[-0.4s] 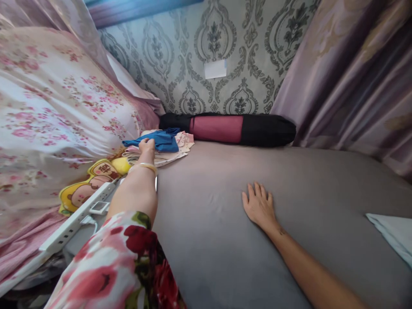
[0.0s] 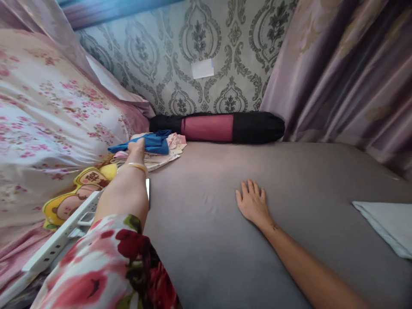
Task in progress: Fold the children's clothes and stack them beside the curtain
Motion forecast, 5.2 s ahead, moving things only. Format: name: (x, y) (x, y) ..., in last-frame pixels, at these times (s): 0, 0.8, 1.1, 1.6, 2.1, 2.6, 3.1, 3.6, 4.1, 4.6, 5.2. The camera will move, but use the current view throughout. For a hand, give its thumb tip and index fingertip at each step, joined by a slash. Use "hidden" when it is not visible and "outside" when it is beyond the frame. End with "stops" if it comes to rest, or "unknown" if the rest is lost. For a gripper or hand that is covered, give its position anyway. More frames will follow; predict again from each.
blue Pepsi children's T-shirt: hidden (180, 137) (205, 152) (226, 162) (236, 171) (246, 184) (242, 186) (239, 184) (242, 184) (245, 184) (253, 184)
right hand: (238, 192)/(242, 183) (238, 192)/(242, 182) (238, 193)/(241, 181) (240, 190)/(239, 178) (273, 172)/(268, 174) (287, 169)/(286, 177) (257, 189)/(254, 189) (250, 197)/(246, 192) (260, 185)/(254, 186) (263, 178)/(257, 178) (275, 162)/(267, 161)

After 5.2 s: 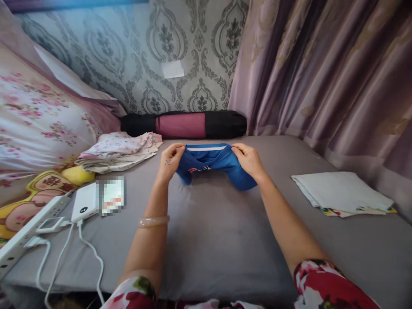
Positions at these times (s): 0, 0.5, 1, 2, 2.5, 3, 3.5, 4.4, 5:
blue Pepsi children's T-shirt: (211, 163) (222, 164) (215, 178) (216, 126) (216, 138) (216, 139) (206, 150) (211, 193) (214, 189)
left hand: (186, 148)/(186, 148) (171, 107)/(172, 105) (190, 134)/(188, 135) (181, 82)/(182, 84) (187, 87)/(188, 88) (181, 84)/(185, 83) (150, 35)/(155, 37) (195, 144)/(194, 144) (199, 147)/(197, 148)
right hand: (232, 148)/(228, 148) (258, 92)/(249, 95) (238, 133)/(235, 133) (255, 85)/(248, 89) (257, 86)/(250, 90) (264, 82)/(255, 86) (278, 57)/(268, 63) (229, 145)/(228, 146) (228, 147)/(227, 148)

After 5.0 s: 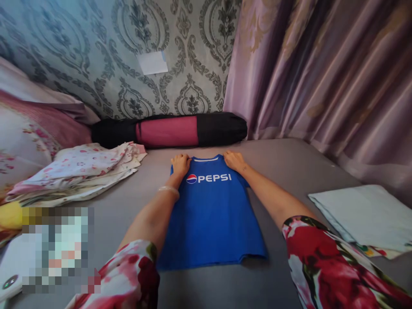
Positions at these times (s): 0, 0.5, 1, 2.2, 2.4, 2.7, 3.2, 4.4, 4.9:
left hand: (191, 159)/(189, 160) (192, 158)/(190, 159) (178, 161)/(176, 165) (173, 168)/(166, 170) (170, 168)/(167, 170) (167, 171)/(161, 169) (161, 168)/(164, 171) unknown
right hand: (225, 157)/(224, 158) (218, 157)/(219, 156) (235, 158)/(238, 161) (235, 158)/(242, 159) (239, 159)/(240, 160) (246, 164)/(248, 163) (250, 164)/(249, 166) (261, 227)/(259, 221) (264, 249)/(257, 228)

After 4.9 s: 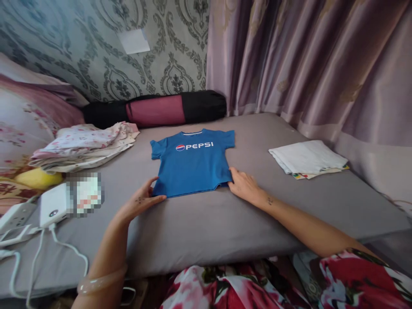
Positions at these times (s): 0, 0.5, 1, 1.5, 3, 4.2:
left hand: (166, 195)/(161, 180) (155, 195)/(160, 192) (154, 196)/(158, 195) (160, 186)/(158, 190) (204, 168)/(195, 161) (207, 166)/(195, 158)
right hand: (232, 181)/(230, 172) (243, 180)/(233, 178) (245, 182)/(234, 184) (235, 180)/(233, 185) (202, 157)/(203, 149) (204, 130)/(204, 131)

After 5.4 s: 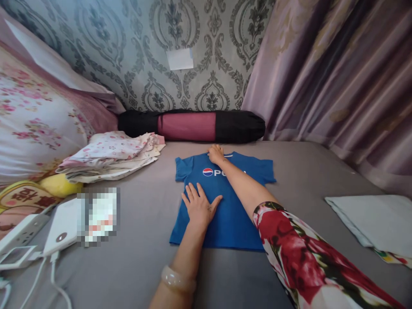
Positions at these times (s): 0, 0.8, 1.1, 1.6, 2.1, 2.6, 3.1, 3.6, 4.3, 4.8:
left hand: (220, 196)/(197, 184) (221, 195)/(199, 184) (220, 195)/(199, 184) (219, 195)/(198, 184) (218, 195)/(200, 184) (247, 235)/(234, 203) (280, 265)/(283, 243) (271, 185)/(271, 185) (272, 174)/(269, 170) (260, 159)/(258, 159)
right hand: (209, 153)/(208, 153) (191, 158)/(188, 157) (190, 157)/(188, 157) (204, 170)/(204, 162) (239, 200)/(236, 186) (264, 235)/(256, 209) (284, 217)/(278, 221) (278, 221)/(279, 231) (276, 238)/(284, 243) (278, 239)/(283, 239)

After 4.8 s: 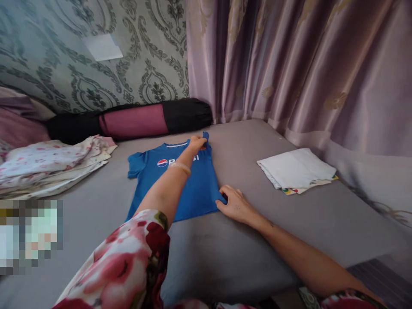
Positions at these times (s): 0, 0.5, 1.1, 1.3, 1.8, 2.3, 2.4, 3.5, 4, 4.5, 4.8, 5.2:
left hand: (208, 140)/(206, 141) (188, 147)/(185, 147) (189, 150)/(184, 144) (189, 153)/(184, 144) (188, 155)/(190, 145) (187, 154)/(188, 144) (187, 154)/(187, 143) (188, 158)/(192, 142) (189, 155)/(193, 153) (186, 156)/(191, 151) (188, 156)/(192, 153) (186, 155)/(188, 151)
right hand: (218, 201)/(221, 199) (214, 205)/(210, 205) (208, 188)/(203, 184) (199, 172)/(197, 164) (196, 148)/(197, 145) (199, 141)/(198, 141) (199, 141)/(199, 140) (198, 151)/(197, 144) (199, 143)/(198, 148) (198, 150)/(201, 152) (196, 146)/(194, 144) (190, 148)/(193, 144)

